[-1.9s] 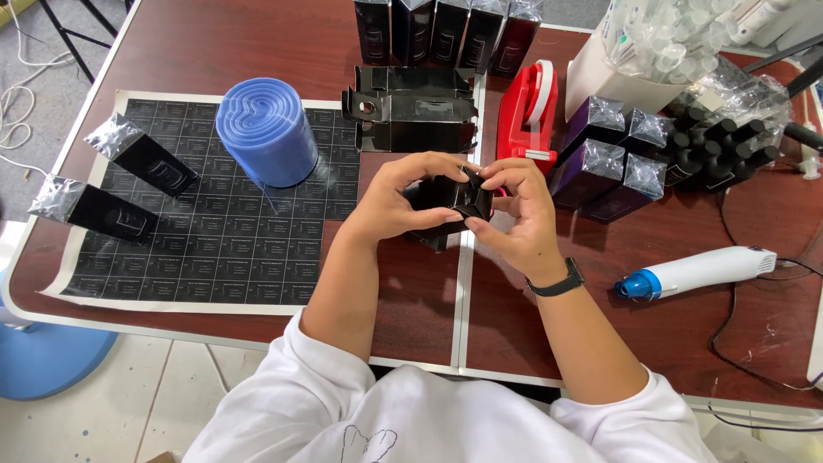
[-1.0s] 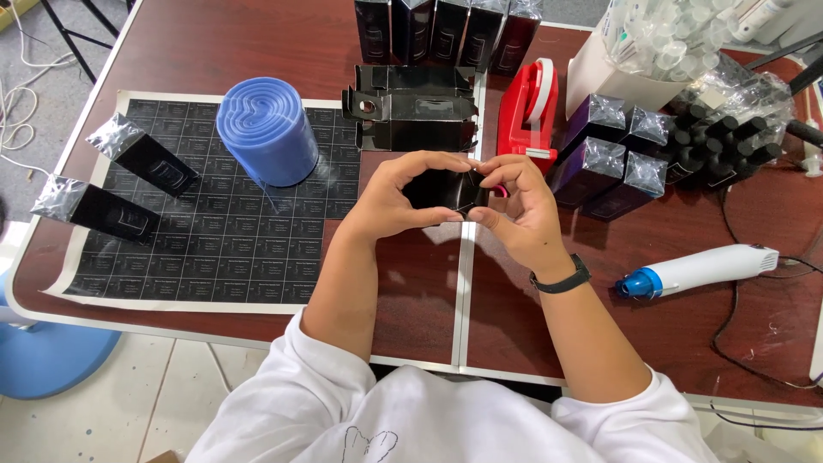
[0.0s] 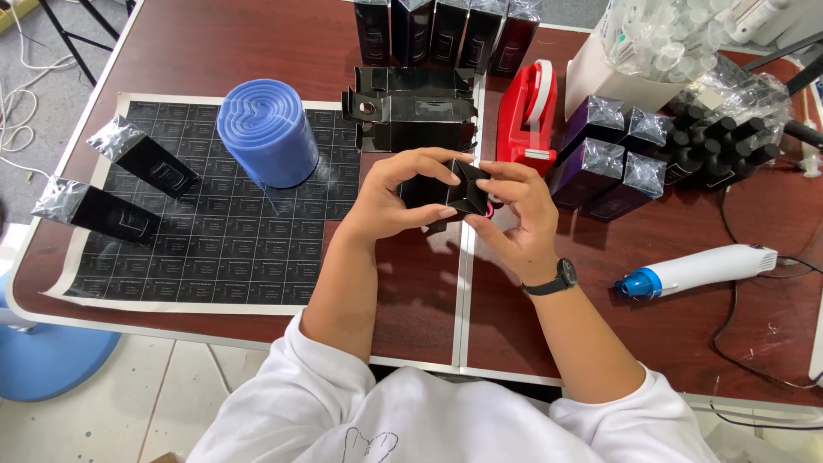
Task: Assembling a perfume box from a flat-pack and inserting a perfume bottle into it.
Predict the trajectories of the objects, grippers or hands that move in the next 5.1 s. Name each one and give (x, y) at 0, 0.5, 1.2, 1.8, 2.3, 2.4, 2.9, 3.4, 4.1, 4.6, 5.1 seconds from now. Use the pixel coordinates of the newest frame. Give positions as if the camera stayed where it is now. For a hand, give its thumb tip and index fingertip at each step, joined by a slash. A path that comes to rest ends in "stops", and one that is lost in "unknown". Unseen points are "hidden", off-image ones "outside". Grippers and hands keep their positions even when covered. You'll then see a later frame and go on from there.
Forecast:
black perfume box with open flaps: (446, 192) (446, 200) (446, 195) (447, 196) (449, 195) (448, 196) (473, 166) (499, 142) (518, 130) (476, 140) (477, 142)
left hand: (462, 212)/(459, 183) (465, 222)/(466, 188) (464, 217)/(463, 183) (463, 214)/(462, 179) (464, 211)/(465, 177) (463, 211)/(464, 177) (427, 195)/(434, 123) (469, 202)/(467, 140) (481, 192)/(487, 140) (471, 180)/(456, 137) (454, 165)/(451, 134)
right hand: (467, 216)/(483, 179) (464, 224)/(485, 191) (464, 216)/(475, 187) (471, 215)/(483, 180) (473, 214)/(489, 176) (472, 213)/(476, 184) (492, 213)/(591, 185) (469, 208)/(524, 210) (509, 171)/(541, 135) (464, 192)/(501, 152) (482, 186)/(498, 155)

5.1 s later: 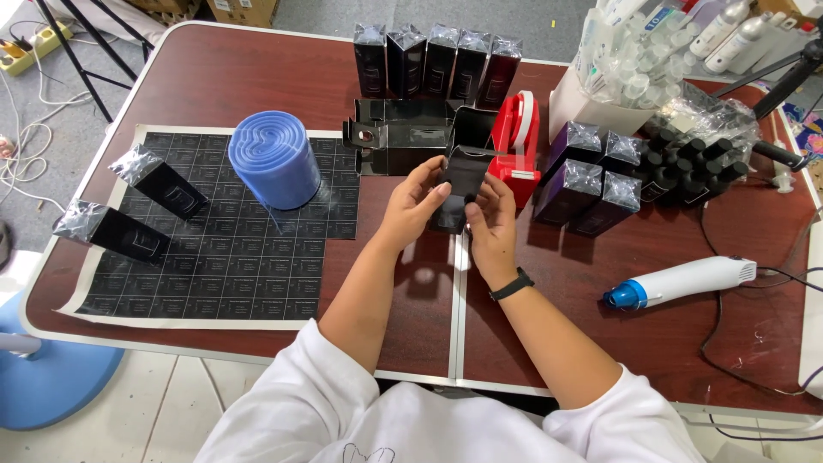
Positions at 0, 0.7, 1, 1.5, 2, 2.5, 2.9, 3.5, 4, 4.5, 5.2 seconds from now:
black perfume box with open flaps: (465, 165) (448, 176) (442, 181) (431, 167) (454, 161) (455, 161) (455, 165) (474, 170) (479, 175) (470, 185) (458, 170)
small pink-handled scissors: hidden hidden hidden (476, 218) (490, 235) (464, 220) (465, 212) (461, 205) (464, 205) (464, 215) (469, 215)
left hand: (446, 185)/(442, 158) (443, 217)/(436, 165) (438, 220)/(431, 174) (430, 195)/(413, 153) (451, 188)/(433, 153) (451, 188)/(435, 151) (445, 192)/(432, 150) (451, 198)/(427, 160) (456, 206)/(453, 172) (450, 201)/(436, 192) (438, 187)/(431, 182)
right hand: (471, 204)/(486, 175) (448, 216)/(464, 179) (448, 218)/(452, 183) (474, 227)/(478, 213) (502, 249)/(497, 240) (468, 223)/(464, 217) (466, 223)/(462, 209) (481, 217)/(473, 203) (477, 211)/(478, 204) (460, 223)/(465, 214) (468, 215)/(468, 214)

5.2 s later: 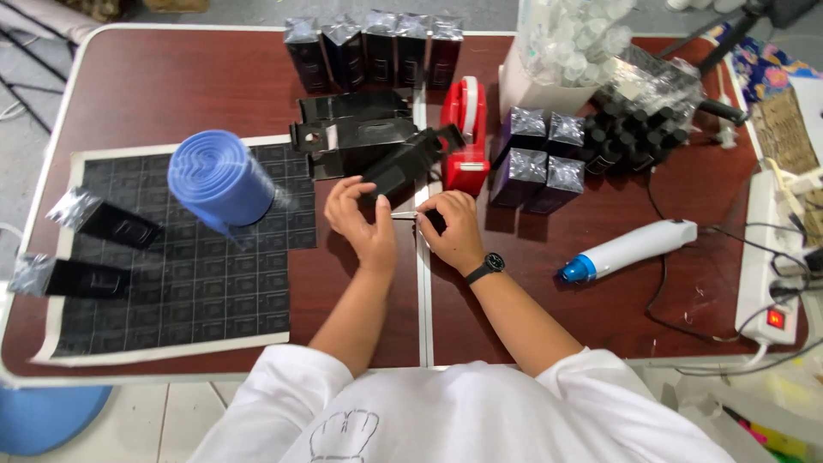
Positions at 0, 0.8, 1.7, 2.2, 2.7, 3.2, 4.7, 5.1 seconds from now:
black perfume box with open flaps: (405, 167) (387, 169) stops
small pink-handled scissors: (418, 215) (436, 220) stops
black perfume bottle: hidden hidden (620, 161) (449, 206) (450, 203) (428, 210) (421, 190) (418, 189)
left hand: (382, 195)/(374, 191) (427, 217)/(428, 211) (424, 223)/(426, 219) (427, 227)/(426, 220) (435, 217)/(425, 216) (442, 220)/(436, 219) (415, 194)/(411, 177) (408, 189)/(410, 178)
right hand: (420, 212)/(419, 211) (605, 157)/(608, 145) (634, 153)/(652, 150) (467, 172)/(479, 163) (466, 188)/(481, 173) (447, 209)/(439, 179) (421, 216)/(438, 174) (420, 220)/(435, 179)

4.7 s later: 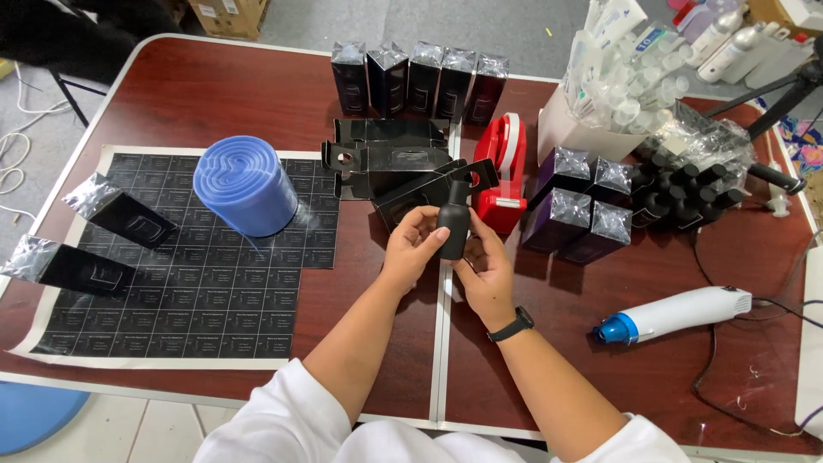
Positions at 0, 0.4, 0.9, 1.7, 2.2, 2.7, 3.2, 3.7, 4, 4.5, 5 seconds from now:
black perfume bottle: (454, 224) (450, 222) (451, 220) (434, 220) (436, 215) (438, 210) (439, 212) (441, 215) (452, 216) (445, 214) (440, 221)
left hand: (447, 228)/(444, 210) (441, 222)/(443, 211) (437, 218)/(445, 209) (424, 218)/(428, 213) (418, 216)/(430, 208) (429, 223)/(430, 203) (419, 219)/(428, 204) (429, 224)/(430, 203) (433, 226)/(436, 204) (436, 230)/(437, 203) (429, 227)/(428, 200)
right hand: (451, 252)/(475, 210) (449, 256)/(470, 214) (454, 254)/(472, 214) (438, 247)/(451, 215) (436, 249)/(453, 209) (441, 243)/(456, 204) (444, 245)/(460, 208) (435, 249)/(456, 216) (444, 244)/(463, 214) (449, 244)/(458, 211) (444, 251)/(457, 209)

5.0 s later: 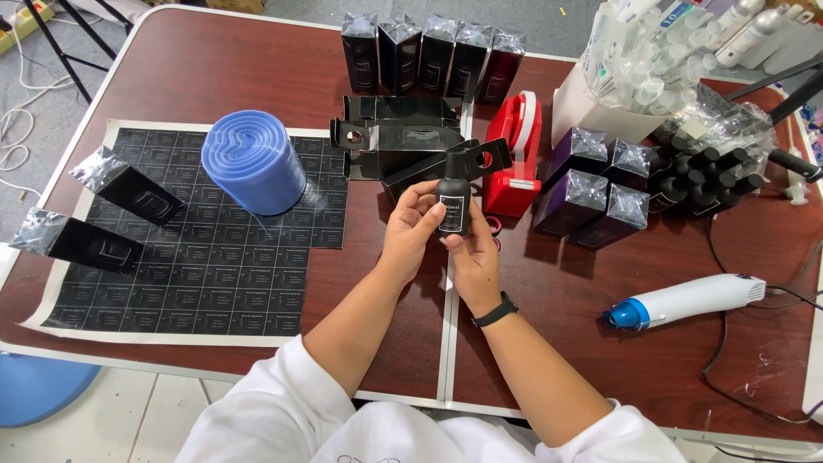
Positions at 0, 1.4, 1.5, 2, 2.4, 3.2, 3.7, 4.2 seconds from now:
black perfume bottle: (453, 201) (448, 204) (448, 204) (444, 203) (438, 205) (435, 204) (443, 199) (433, 200)
left hand: (441, 207)/(441, 179) (429, 201)/(435, 191) (426, 200)/(435, 192) (424, 195)/(436, 182) (417, 197)/(442, 183) (412, 196)/(441, 178) (426, 201)/(443, 171) (432, 207)/(429, 179)
right hand: (456, 231)/(470, 188) (442, 237)/(461, 210) (442, 236)/(461, 212) (443, 232)/(464, 196) (435, 234)/(460, 194) (435, 237)/(443, 217) (444, 230)/(460, 220) (437, 232)/(455, 215)

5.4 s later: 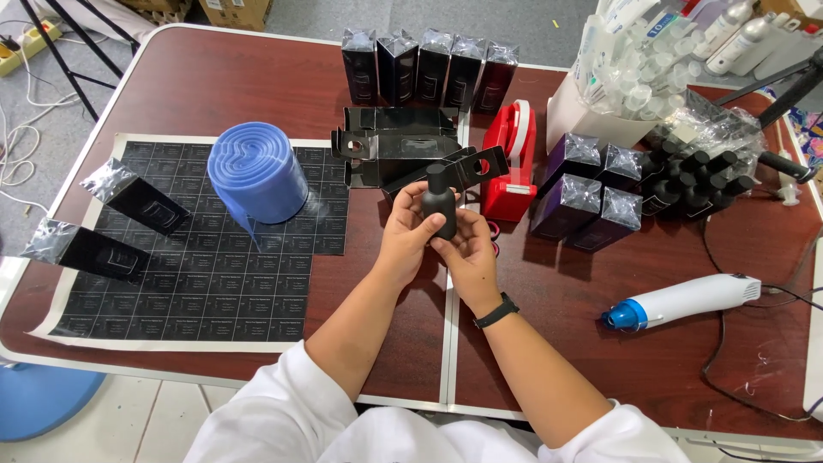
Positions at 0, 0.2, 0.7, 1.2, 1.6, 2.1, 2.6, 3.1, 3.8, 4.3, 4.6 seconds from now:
left hand: (447, 214)/(433, 183) (431, 206)/(431, 182) (436, 211)/(425, 182) (436, 208)/(432, 179) (434, 211)/(428, 183) (441, 213)/(438, 185) (445, 215)/(441, 188) (435, 210)/(435, 189) (450, 218)/(437, 190) stops

